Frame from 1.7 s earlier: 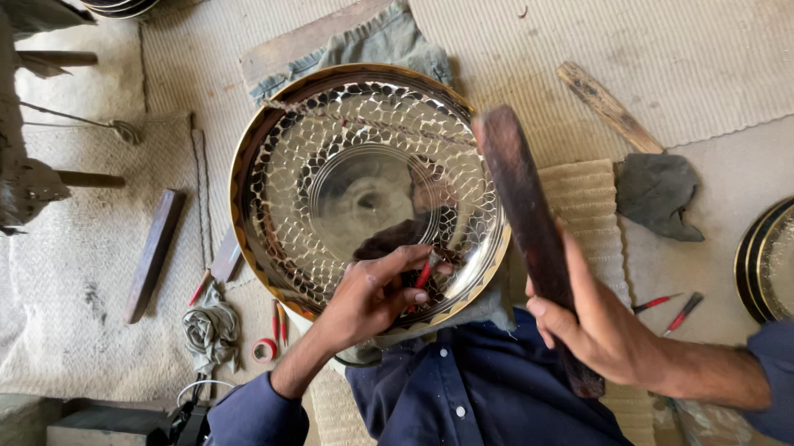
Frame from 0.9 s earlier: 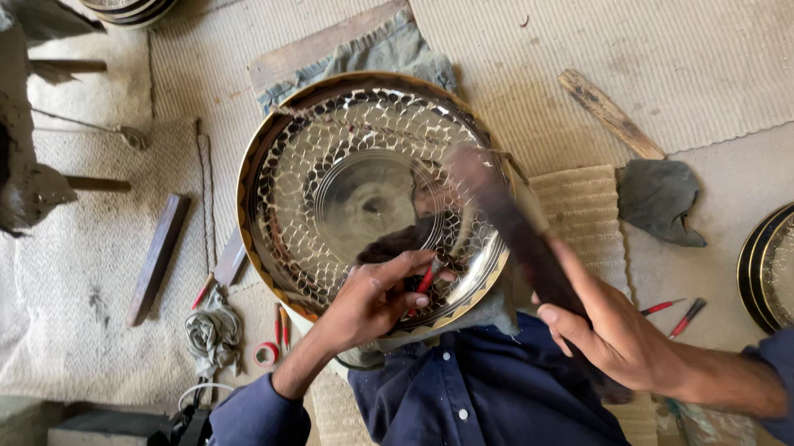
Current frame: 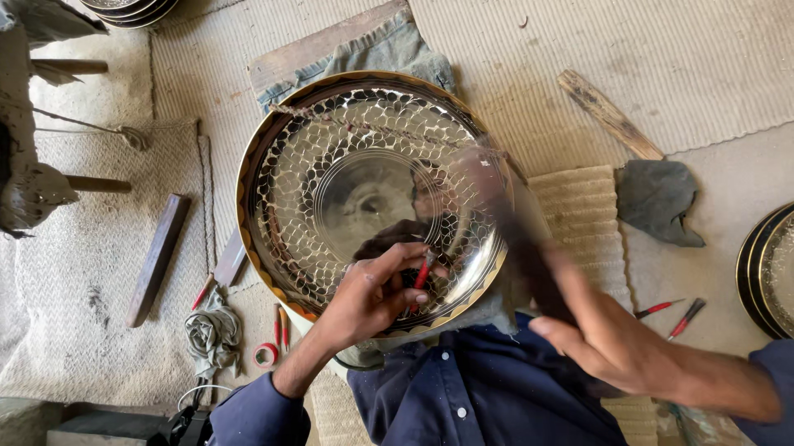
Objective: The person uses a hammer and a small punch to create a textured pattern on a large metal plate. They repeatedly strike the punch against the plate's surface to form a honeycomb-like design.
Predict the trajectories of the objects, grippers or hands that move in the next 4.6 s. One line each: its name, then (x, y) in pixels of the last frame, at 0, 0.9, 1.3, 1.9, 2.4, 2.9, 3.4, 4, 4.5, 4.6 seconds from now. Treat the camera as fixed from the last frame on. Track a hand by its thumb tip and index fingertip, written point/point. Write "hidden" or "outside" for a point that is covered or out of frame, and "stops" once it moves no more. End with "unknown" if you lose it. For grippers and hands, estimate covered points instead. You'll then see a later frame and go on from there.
dark wooden mallet bar: (536, 266) (559, 233) (572, 283) (539, 270) (567, 257) (554, 268) (530, 277) (562, 237) (557, 242) (515, 270)
small red-wrapped metal punch: (422, 276) (426, 277) (432, 279) (437, 287) (437, 286) (433, 269) stops
left hand: (423, 297)/(429, 253) (423, 298)/(428, 253) (431, 301)/(437, 256) (437, 306)/(455, 261) (439, 308)/(456, 262) (434, 291)/(439, 249) (431, 293)/(437, 253) (432, 291)/(438, 252) stops
right hand: (547, 319)/(542, 253) (541, 301)/(538, 229) (528, 322)/(541, 289) (559, 314)/(559, 255) (563, 320)/(567, 261) (566, 308)/(578, 249) (554, 321)/(539, 245) (547, 305)/(546, 216) (551, 307)/(554, 215) (550, 321)/(528, 236)

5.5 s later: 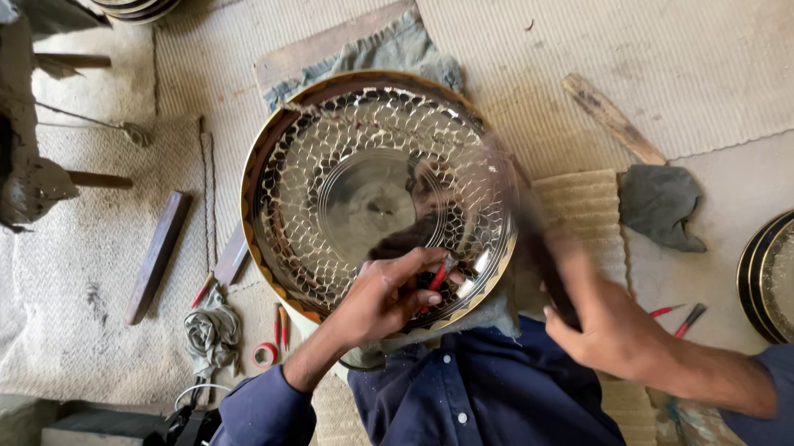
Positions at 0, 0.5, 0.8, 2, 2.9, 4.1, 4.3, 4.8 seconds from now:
dark wooden mallet bar: (540, 254) (533, 265) (519, 278) (540, 269) (577, 281) (545, 235) (561, 227) (562, 224)
right hand: (548, 310)/(560, 236) (546, 314)/(552, 243) (553, 327)/(539, 244) (559, 329)/(552, 243) (529, 307)/(545, 280) (562, 304)/(555, 215) stops

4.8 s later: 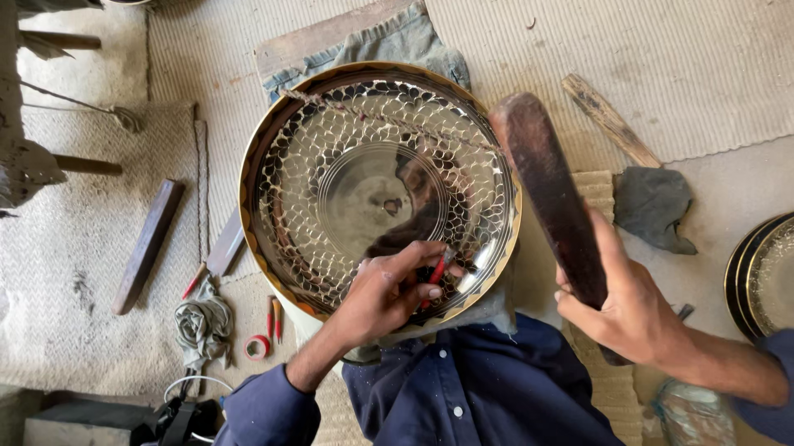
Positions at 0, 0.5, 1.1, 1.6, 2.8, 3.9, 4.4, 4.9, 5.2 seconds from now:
dark wooden mallet bar: (562, 225) (547, 248) (546, 231) (581, 243) (535, 252) (534, 248) (536, 243) (536, 230) (549, 220)
small red-wrapped metal punch: (437, 271) (433, 266) (439, 269) (408, 257) (427, 263) (428, 263) (431, 259) stops
left hand: (436, 292)/(444, 248) (436, 283)/(434, 243) (438, 290)/(441, 250) (420, 271)/(402, 233) (426, 279)/(428, 243) (431, 276)/(430, 239) (433, 277)/(434, 242) stops
right hand: (559, 304)/(556, 221) (553, 302)/(563, 219) (570, 291)/(555, 208) (527, 276)/(544, 256) (546, 273)/(525, 224) (548, 257)/(533, 199) (569, 263)/(526, 210) (559, 266)/(550, 201) (552, 274)/(561, 194)

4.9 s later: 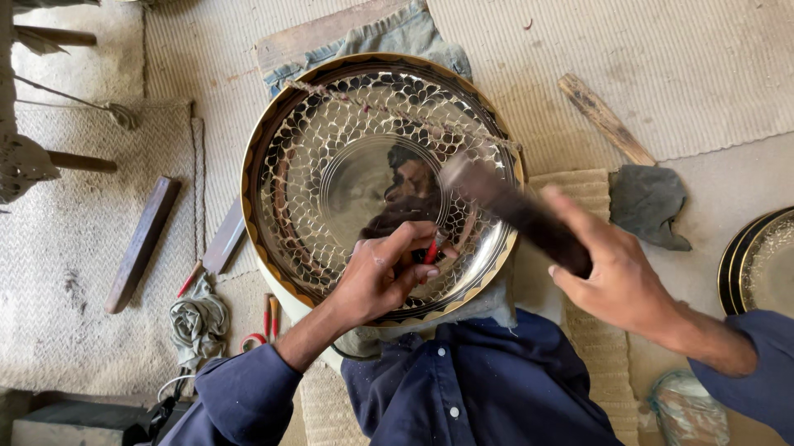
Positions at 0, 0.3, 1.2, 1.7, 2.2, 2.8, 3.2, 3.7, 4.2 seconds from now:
dark wooden mallet bar: (536, 225) (549, 214) (572, 309) (605, 294) (605, 294) (605, 294) (604, 286) (592, 284) (751, 217)
small red-wrapped metal punch: (432, 253) (433, 250) (280, 216) (302, 220) (361, 228) (422, 249) (426, 254) (432, 262) (432, 258)
left hand: (434, 269)/(436, 231) (435, 268)/(439, 231) (299, 223)/(271, 192) (320, 230)/(290, 199) (370, 243)/(360, 206) (425, 268)/(422, 228) (428, 276)/(426, 238) (434, 281)/(437, 243) (436, 277)/(439, 241)
right hand: (558, 261)/(550, 196) (551, 269)/(561, 188) (579, 313)/(566, 283) (424, 376)/(401, 291) (417, 413)/(390, 337) (551, 301)/(540, 284) (591, 294)/(594, 270) (569, 328)/(584, 238) (615, 270)/(673, 211)

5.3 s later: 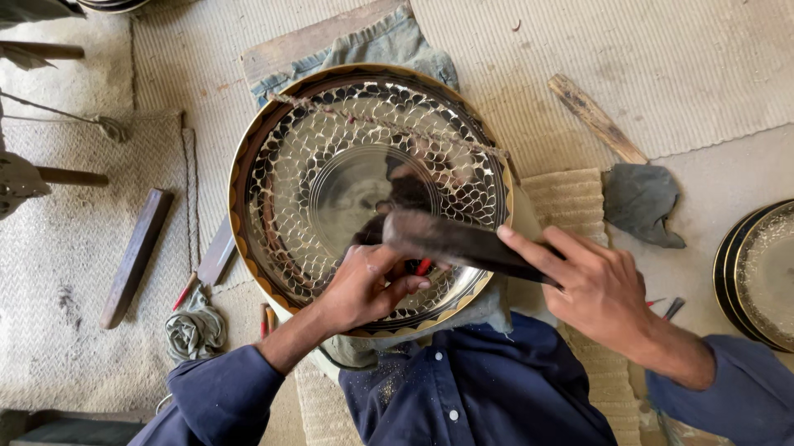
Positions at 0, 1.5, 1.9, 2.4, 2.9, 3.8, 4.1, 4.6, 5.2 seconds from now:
dark wooden mallet bar: (506, 253) (530, 258) (516, 255) (504, 253) (556, 244) (547, 189) (497, 247) (507, 244) (511, 227)
right hand: (537, 271)/(535, 208) (556, 282)/(555, 223) (550, 282)/(542, 222) (540, 273)/(530, 221) (513, 272)/(540, 243) (526, 258)/(531, 198) (524, 254)/(525, 197) (527, 252)/(527, 203) (532, 255)/(515, 205)

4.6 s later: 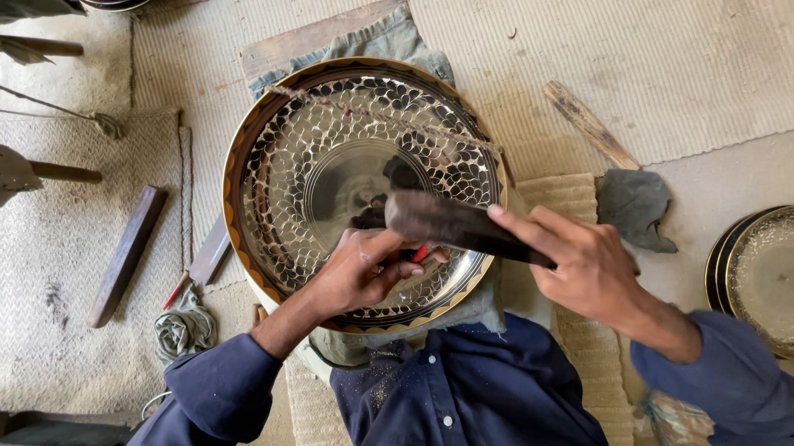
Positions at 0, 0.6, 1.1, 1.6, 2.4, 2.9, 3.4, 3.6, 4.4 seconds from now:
dark wooden mallet bar: (506, 237) (505, 222) (562, 254) (677, 212) (513, 253) (509, 253) (697, 214) (528, 243) (537, 209)
small red-wrapped metal punch: (419, 254) (421, 256) (423, 249) (433, 264) (435, 265) (432, 264) (434, 258) stops
left hand: (421, 272)/(428, 235) (417, 274)/(425, 238) (424, 267)/(427, 226) (437, 286)/(447, 243) (439, 284)/(447, 240) (436, 283)/(444, 249) (436, 277)/(443, 237) (439, 280)/(446, 245) (437, 281)/(443, 239)
right hand: (525, 250)/(526, 201) (530, 254)/(514, 203) (516, 277)/(530, 262) (544, 282)/(569, 251) (542, 273)/(540, 207) (540, 275)/(536, 222) (578, 247)/(677, 189) (546, 258)/(547, 204) (545, 261)/(535, 198)

